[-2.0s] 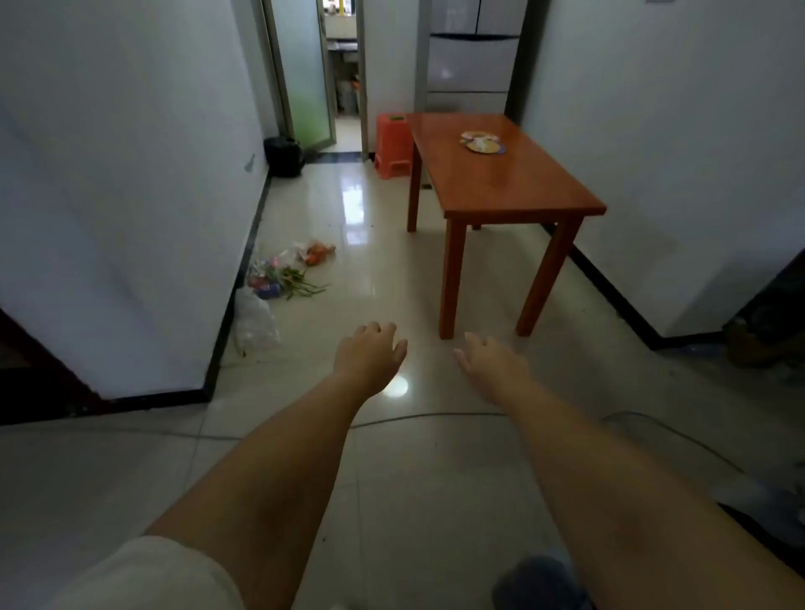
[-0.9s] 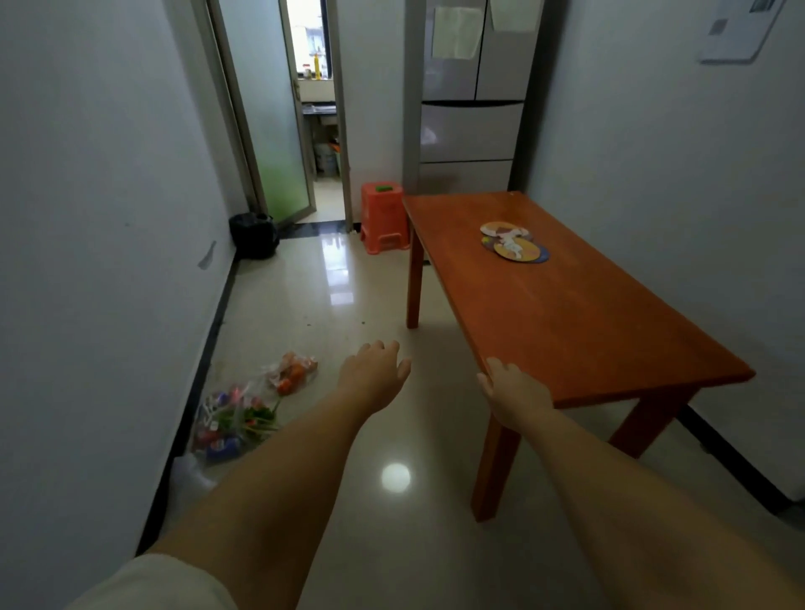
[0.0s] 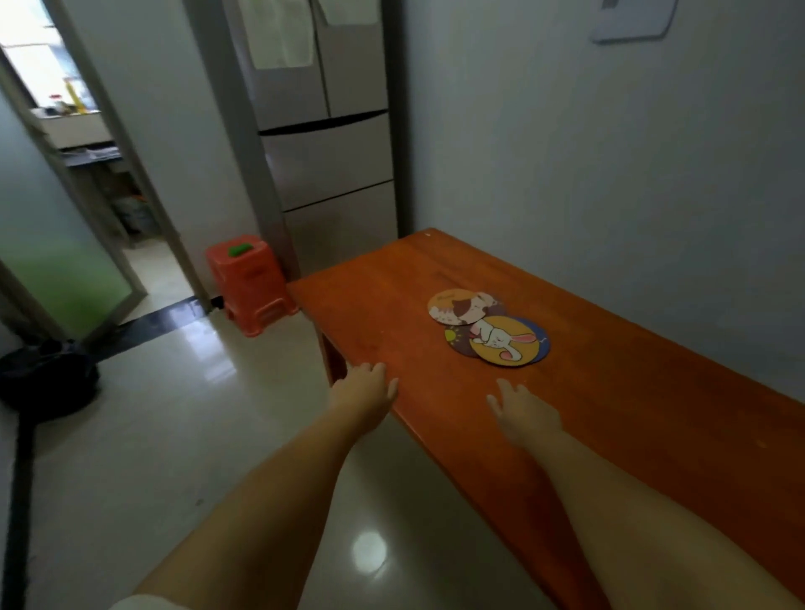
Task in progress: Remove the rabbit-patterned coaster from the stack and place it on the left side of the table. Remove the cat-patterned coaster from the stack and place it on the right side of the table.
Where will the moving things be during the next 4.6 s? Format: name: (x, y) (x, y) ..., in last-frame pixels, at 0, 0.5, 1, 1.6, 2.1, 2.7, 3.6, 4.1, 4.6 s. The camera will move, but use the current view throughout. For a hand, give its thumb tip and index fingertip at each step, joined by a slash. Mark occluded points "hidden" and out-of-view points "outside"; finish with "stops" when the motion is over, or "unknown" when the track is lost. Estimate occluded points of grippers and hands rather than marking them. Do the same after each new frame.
yellow rabbit coaster: (503, 341) (503, 341) (501, 346) (422, 306) (366, 304) stops
orange cat coaster: (457, 307) (457, 307) (457, 307) (457, 307) (457, 307) (458, 310) (506, 379) (592, 516) (597, 516)
left hand: (397, 376)/(384, 376) (463, 325)/(457, 325) (474, 326)/(469, 336) (404, 298)/(397, 300) (355, 298)/(351, 300) (437, 297)/(436, 299) (491, 353)/(482, 341) (580, 467)/(561, 461) (522, 376)/(518, 369)
right hand: (488, 390)/(497, 376) (532, 348)/(537, 346) (535, 346)/(547, 347) (452, 304)/(454, 304) (389, 303)/(394, 307) (488, 307)/(500, 312) (544, 398)/(545, 404) (650, 559)/(648, 560) (588, 414)/(604, 415)

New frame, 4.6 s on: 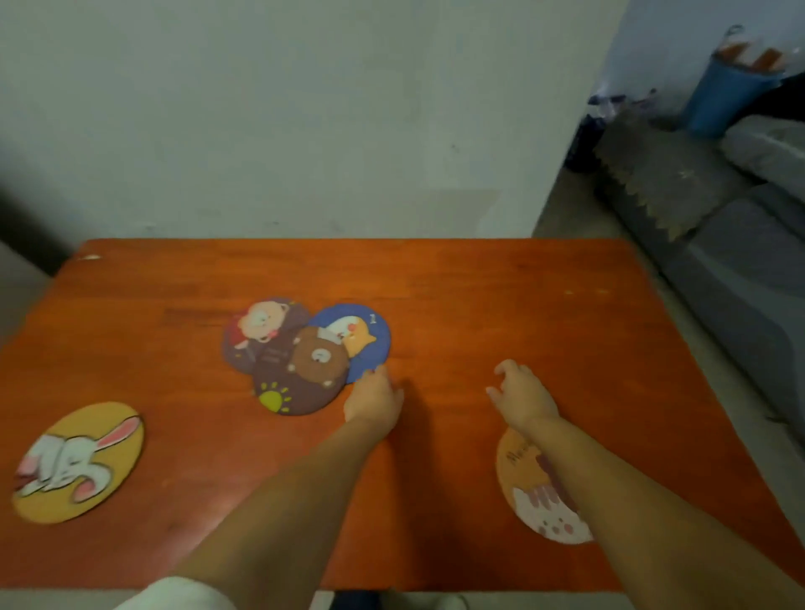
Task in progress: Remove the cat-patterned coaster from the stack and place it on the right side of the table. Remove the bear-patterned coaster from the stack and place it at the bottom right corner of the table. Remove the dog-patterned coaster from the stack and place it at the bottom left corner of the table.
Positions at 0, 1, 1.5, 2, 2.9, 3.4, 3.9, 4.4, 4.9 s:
brown bear coaster with sun: (301, 370) (359, 357) (717, 438) outside (667, 356) (629, 370) (631, 375) stops
left hand: (400, 388)/(386, 379) (330, 361)/(318, 356) (638, 412)/(648, 421) (794, 374)/outside (642, 386)/(650, 392) (597, 378)/(610, 385) (519, 241)/(521, 251) (483, 236)/(488, 245) (407, 281)/(417, 276)
right hand: (490, 385)/(495, 369) (400, 345)/(398, 350) (782, 443)/(779, 449) outside (668, 324)/(672, 321) (612, 325)/(601, 317) (538, 195)/(551, 190) (472, 188)/(466, 194) (378, 231)/(380, 229)

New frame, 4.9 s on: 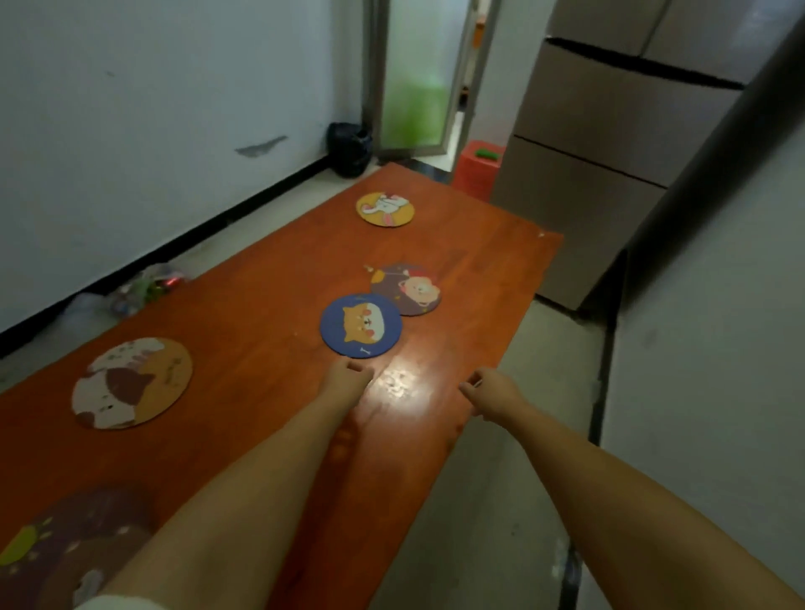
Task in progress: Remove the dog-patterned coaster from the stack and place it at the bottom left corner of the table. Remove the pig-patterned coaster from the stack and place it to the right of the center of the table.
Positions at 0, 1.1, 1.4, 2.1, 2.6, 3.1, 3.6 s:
blue dog coaster: (361, 326) (333, 391) (299, 506) (288, 517) stops
purple coaster with pink pig and balloon: (405, 289) (405, 289) (405, 289) (405, 289) (413, 293) (472, 272) (495, 266)
left hand: (371, 369)/(366, 374) (291, 409)/(294, 415) (246, 544)/(246, 560) (333, 352)/(326, 353) (385, 303)/(389, 305) (444, 282)/(453, 276) (480, 275)/(471, 279)
right hand: (459, 385)/(466, 395) (349, 358)/(353, 360) (316, 453)/(325, 453) (399, 300)/(398, 297) (421, 273)/(428, 274) (473, 255)/(486, 248) (497, 249)/(503, 243)

